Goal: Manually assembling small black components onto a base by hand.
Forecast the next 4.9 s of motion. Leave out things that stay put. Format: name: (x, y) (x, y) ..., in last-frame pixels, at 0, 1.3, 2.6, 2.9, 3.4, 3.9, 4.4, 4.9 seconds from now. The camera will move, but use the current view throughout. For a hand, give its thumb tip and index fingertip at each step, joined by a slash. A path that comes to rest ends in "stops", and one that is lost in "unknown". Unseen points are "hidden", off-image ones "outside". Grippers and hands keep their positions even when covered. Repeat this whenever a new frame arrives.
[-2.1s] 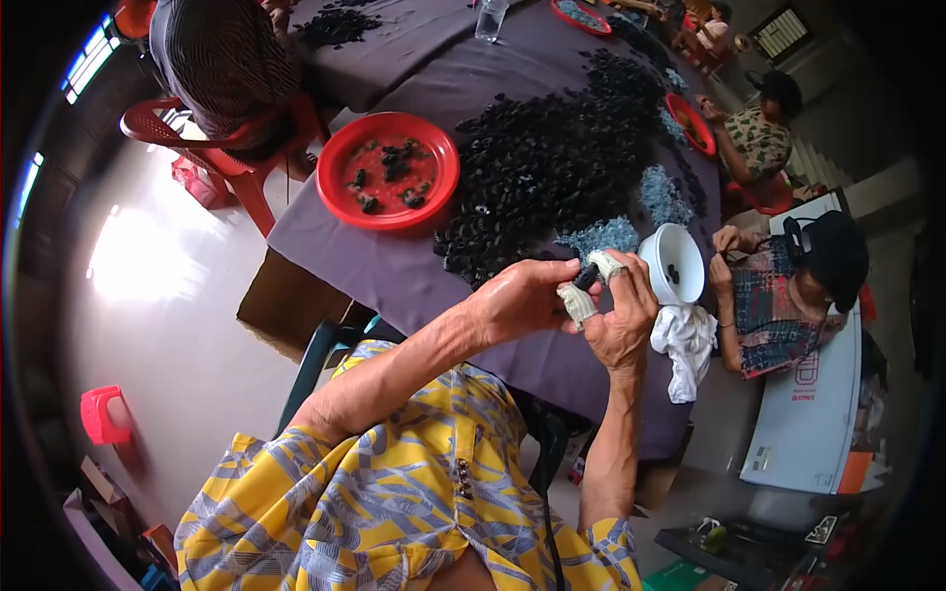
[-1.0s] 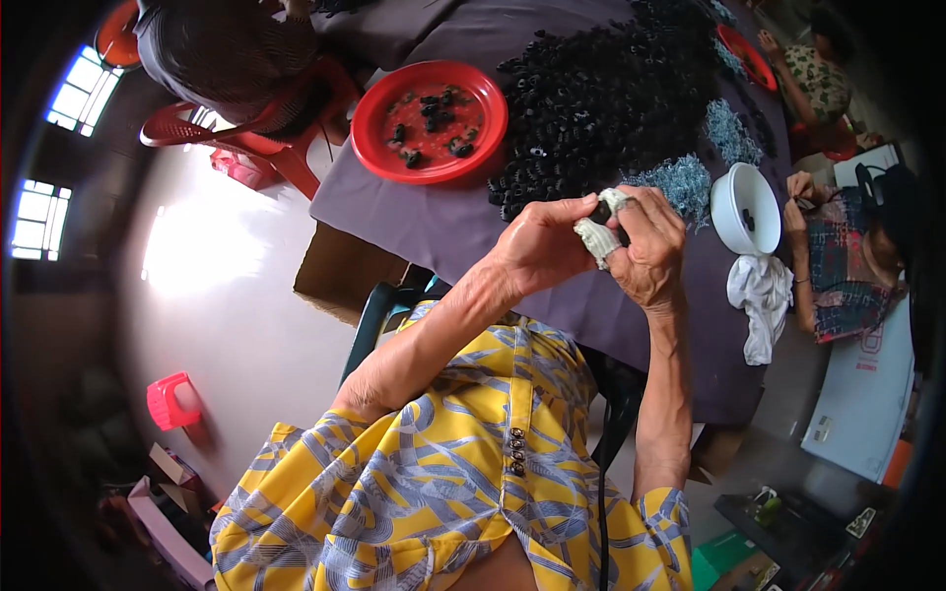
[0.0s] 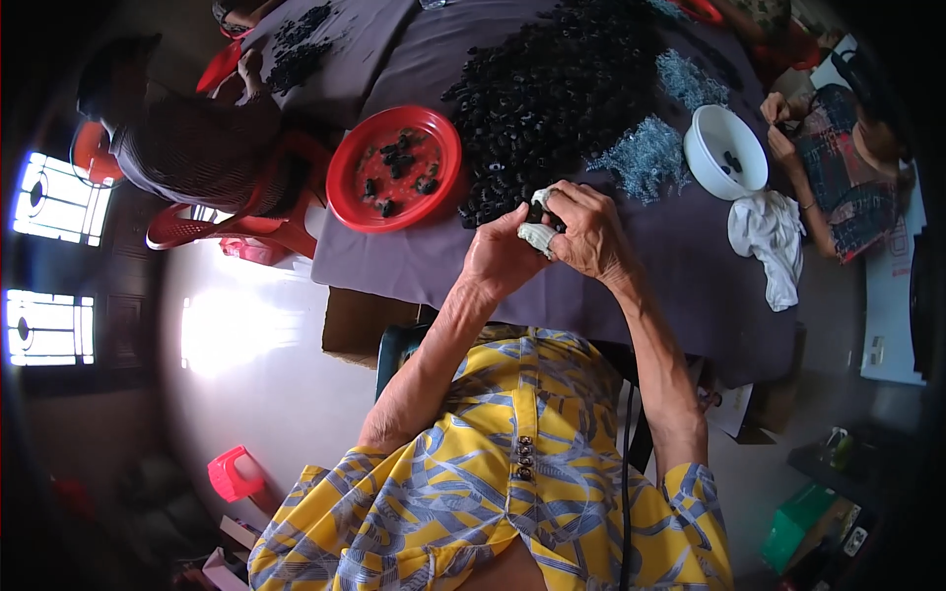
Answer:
left hand: (519, 203)/(541, 204) (516, 206)/(525, 207) (562, 308)/(569, 295) (563, 303)/(571, 284) (563, 300)/(569, 277) stops
right hand: (550, 223)/(555, 213) (549, 223)/(551, 197) (642, 230)/(637, 218) (634, 238)/(634, 224) stops

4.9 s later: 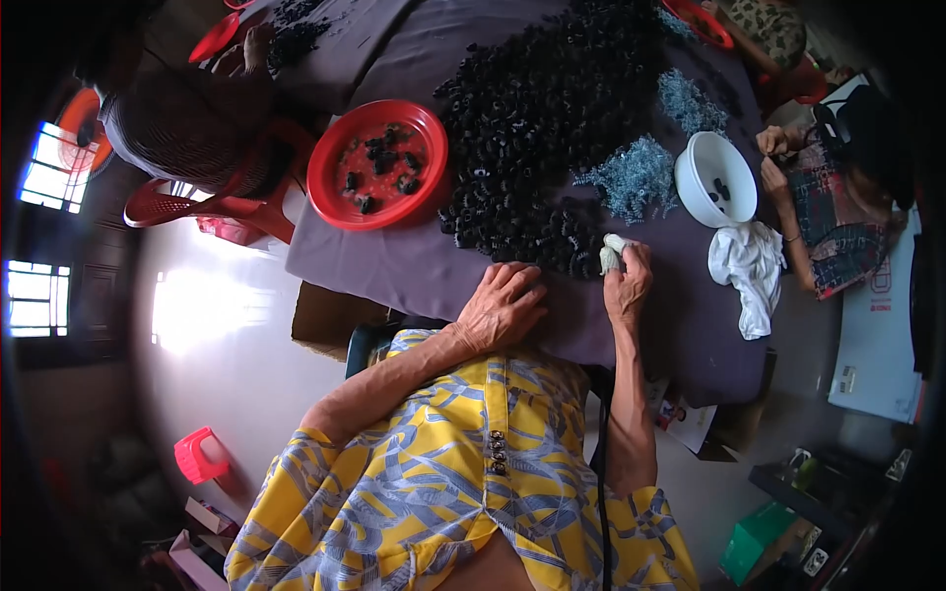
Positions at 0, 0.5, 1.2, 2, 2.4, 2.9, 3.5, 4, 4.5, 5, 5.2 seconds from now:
black coiled piece: hidden hidden hidden hidden hidden (593, 235) (542, 248) (532, 241) stops
left hand: (539, 315)/(545, 290) (541, 313)/(548, 290) (540, 314)/(546, 290) (542, 316)/(548, 291) (542, 317)/(547, 292) (544, 297)/(553, 266) (543, 258)/(539, 248) (533, 247)/(530, 241) (538, 244)/(538, 234) stops
right hand: (610, 253)/(612, 241) (573, 246)/(576, 228) (572, 219)/(570, 215) (620, 226)/(620, 218) (601, 222)/(594, 207) (574, 242)/(582, 225) (593, 222)/(592, 217) (597, 222)/(597, 218) (585, 219)/(586, 215) (561, 234)/(554, 217) (559, 234)/(550, 218)

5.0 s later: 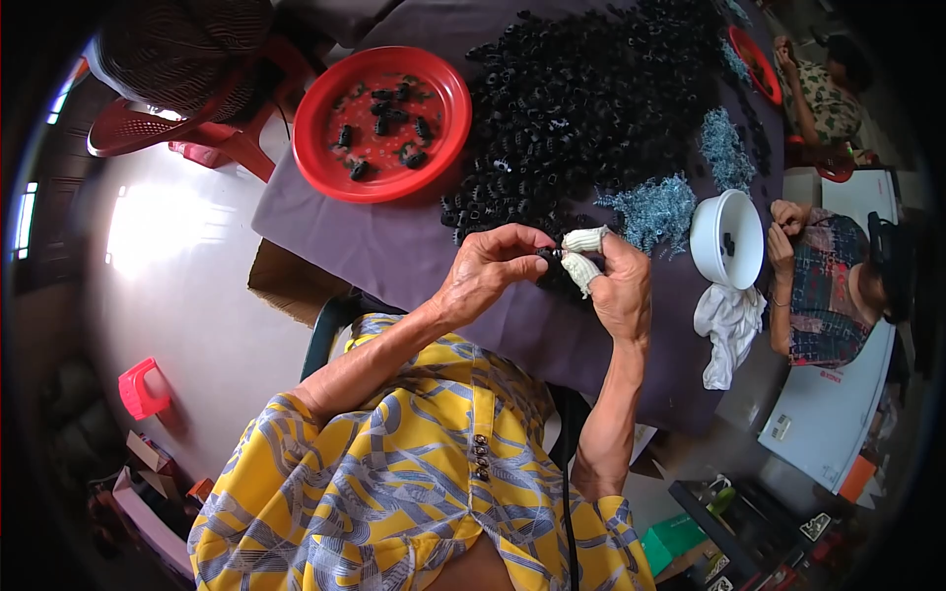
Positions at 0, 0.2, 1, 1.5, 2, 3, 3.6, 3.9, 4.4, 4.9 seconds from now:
black coiled piece: (545, 254) (546, 257) (540, 268) (530, 276) (512, 299) (510, 297) (544, 238) (561, 227) (571, 224) (573, 226)
left hand: (544, 264)/(551, 247) (542, 267)/(550, 249) (541, 279)/(546, 261) (530, 286)/(535, 270) (507, 301)/(517, 296) (506, 297)/(515, 294) (541, 234)/(545, 229) (560, 229)/(564, 217) (568, 231)/(575, 211) (572, 234)/(577, 216)
right hand: (574, 262)/(572, 242) (573, 263)/(570, 245) (563, 274)/(558, 254) (582, 276)/(581, 257) (591, 235)/(582, 211) (584, 232)/(574, 219) (592, 225)/(579, 208) (592, 225)/(582, 206) (606, 229)/(601, 211) (604, 231)/(605, 213)

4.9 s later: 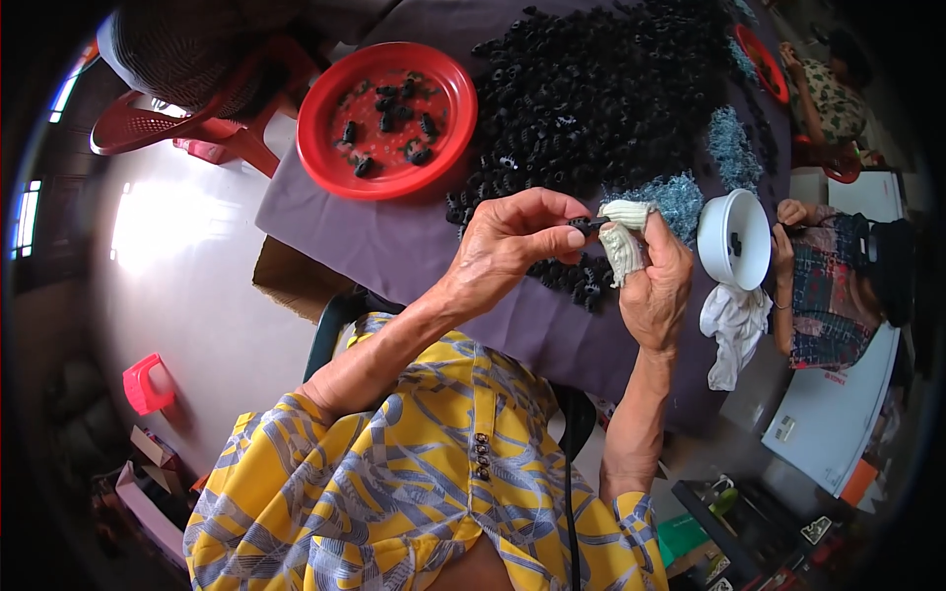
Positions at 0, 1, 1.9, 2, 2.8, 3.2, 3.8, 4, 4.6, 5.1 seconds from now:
black coiled piece: (579, 225) (577, 236) (574, 246) (573, 246) (565, 249) (559, 246) (565, 252) (563, 254) (578, 260) (571, 254)
left hand: (578, 233)/(584, 215) (575, 245)/(582, 229) (571, 253)/(579, 239) (571, 254)/(578, 240) (559, 257)/(563, 244) (556, 254)/(558, 242) (563, 261)/(564, 253) (561, 266)/(561, 257) (578, 266)/(580, 255) (567, 263)/(572, 247)
right hand: (611, 230)/(612, 212) (609, 243)/(609, 224) (603, 255)/(604, 232) (602, 256)/(603, 233) (586, 259)/(589, 237) (578, 254)/(583, 236) (583, 260)/(585, 247) (584, 275)/(583, 251) (604, 278)/(603, 262) (599, 263)/(597, 254)

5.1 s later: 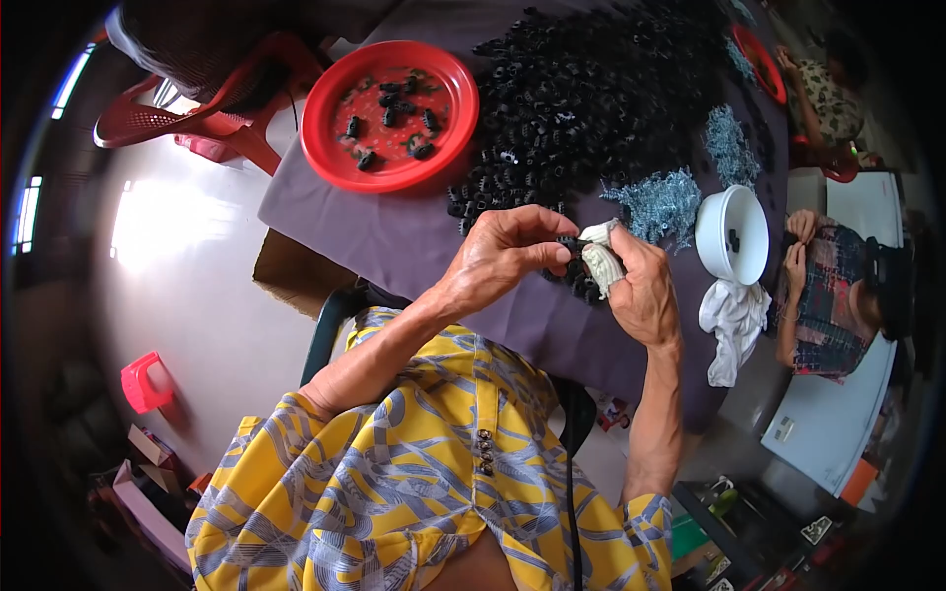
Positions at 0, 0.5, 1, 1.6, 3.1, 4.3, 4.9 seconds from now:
left hand: (568, 253)/(573, 238) (568, 257)/(574, 246) (561, 267)/(568, 252) (567, 251)/(570, 240) (553, 226)/(575, 236) (551, 224)/(571, 242) (547, 219)/(566, 233)
right hand: (600, 254)/(598, 244) (597, 255)/(600, 246) (596, 265)/(598, 255) (607, 256)/(597, 239) (547, 262)/(572, 214) (647, 259)/(623, 265) (619, 257)/(600, 255)

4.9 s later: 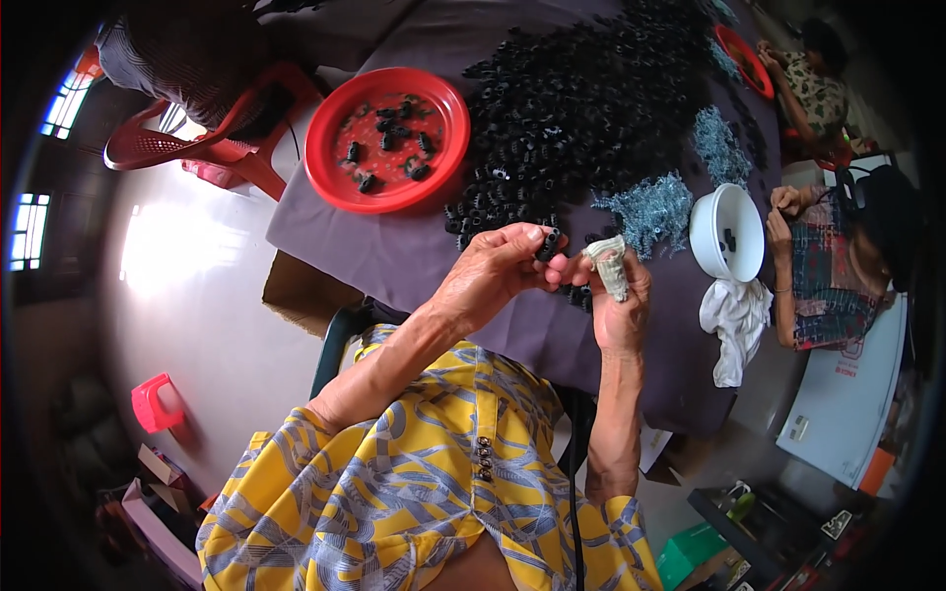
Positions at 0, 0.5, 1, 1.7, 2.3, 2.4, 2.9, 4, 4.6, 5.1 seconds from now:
black coiled piece: (548, 245) (549, 249) (551, 256) (557, 258) (561, 258) (562, 258) (569, 259) (572, 263) (564, 271) (567, 274)
left hand: (535, 227)/(555, 240) (538, 231)/(556, 240) (544, 235)/(553, 244) (551, 251)/(560, 248) (546, 241)/(568, 257) (548, 242)/(568, 258) (555, 249)/(567, 255) (554, 246)/(578, 260) (551, 255)/(573, 264) (556, 258)/(578, 264)
right hand: (607, 259)/(589, 259) (540, 275)/(568, 228) (550, 275)/(577, 245) (562, 276)/(574, 241) (555, 271)/(573, 241) (557, 270)/(575, 241) (565, 272)/(575, 242) (574, 274)/(584, 241) (572, 281)/(576, 254) (573, 286)/(578, 259)

